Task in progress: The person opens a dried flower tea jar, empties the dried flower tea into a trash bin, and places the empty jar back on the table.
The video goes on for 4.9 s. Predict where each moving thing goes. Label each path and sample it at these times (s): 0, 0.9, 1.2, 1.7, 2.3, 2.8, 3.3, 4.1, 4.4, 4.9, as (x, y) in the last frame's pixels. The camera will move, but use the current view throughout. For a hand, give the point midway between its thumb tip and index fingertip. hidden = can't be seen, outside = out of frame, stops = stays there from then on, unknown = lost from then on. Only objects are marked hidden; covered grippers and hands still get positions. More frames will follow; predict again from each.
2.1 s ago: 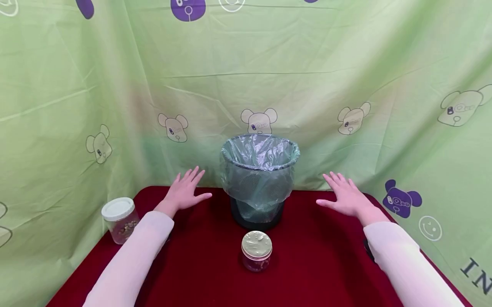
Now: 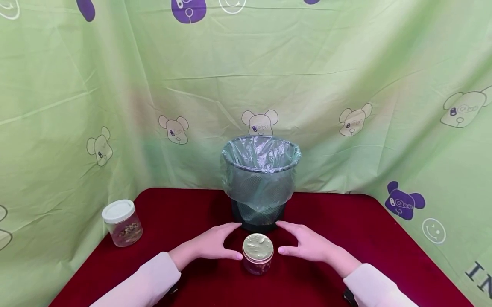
clear jar of dried flower tea: (258, 259) (258, 259) (258, 259) (258, 255) (257, 244) (257, 240) (256, 235) (256, 238) (256, 240) (255, 236)
gold metal jar lid: (258, 247) (258, 247) (258, 247) (259, 242) (258, 231) (258, 227) (258, 223) (258, 225) (259, 228) (256, 224)
left hand: (246, 240) (259, 255) (259, 255) (260, 250) (261, 239) (263, 237) (262, 232) (264, 235) (264, 239) (260, 234)
right hand: (283, 237) (268, 253) (265, 254) (265, 248) (265, 235) (265, 230) (264, 226) (261, 227) (262, 230) (263, 226)

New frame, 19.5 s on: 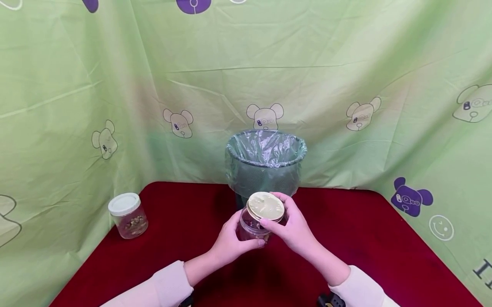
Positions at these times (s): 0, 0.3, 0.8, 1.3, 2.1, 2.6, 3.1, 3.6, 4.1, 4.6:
clear jar of dried flower tea: (256, 226) (254, 224) (253, 220) (251, 218) stops
gold metal jar lid: (265, 206) (276, 201) (288, 202) (295, 210) (290, 229) (287, 234) (287, 238) stops
left hand: (264, 227) (261, 225) (259, 223) (257, 221) stops
right hand: (271, 209) (283, 204) (295, 204) (302, 211) (296, 231) (294, 236) (293, 242) (294, 246) (295, 237) (308, 201)

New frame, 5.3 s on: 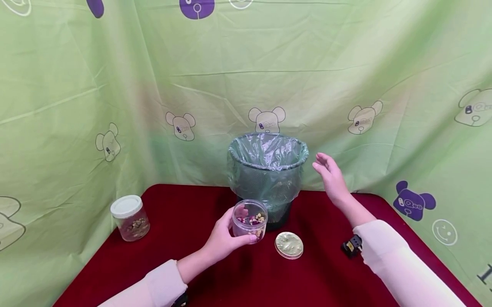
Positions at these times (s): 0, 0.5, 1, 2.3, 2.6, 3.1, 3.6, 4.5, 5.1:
clear jar of dried flower tea: (250, 219) (250, 218) (250, 217) (223, 185) (217, 168) (224, 142) (235, 134) (242, 130) (245, 131)
left hand: (256, 223) (256, 222) (256, 220) (229, 187) (223, 168) (230, 141) (242, 133) (247, 131) (248, 131)
right hand: (322, 158) (315, 147) (311, 147) stops

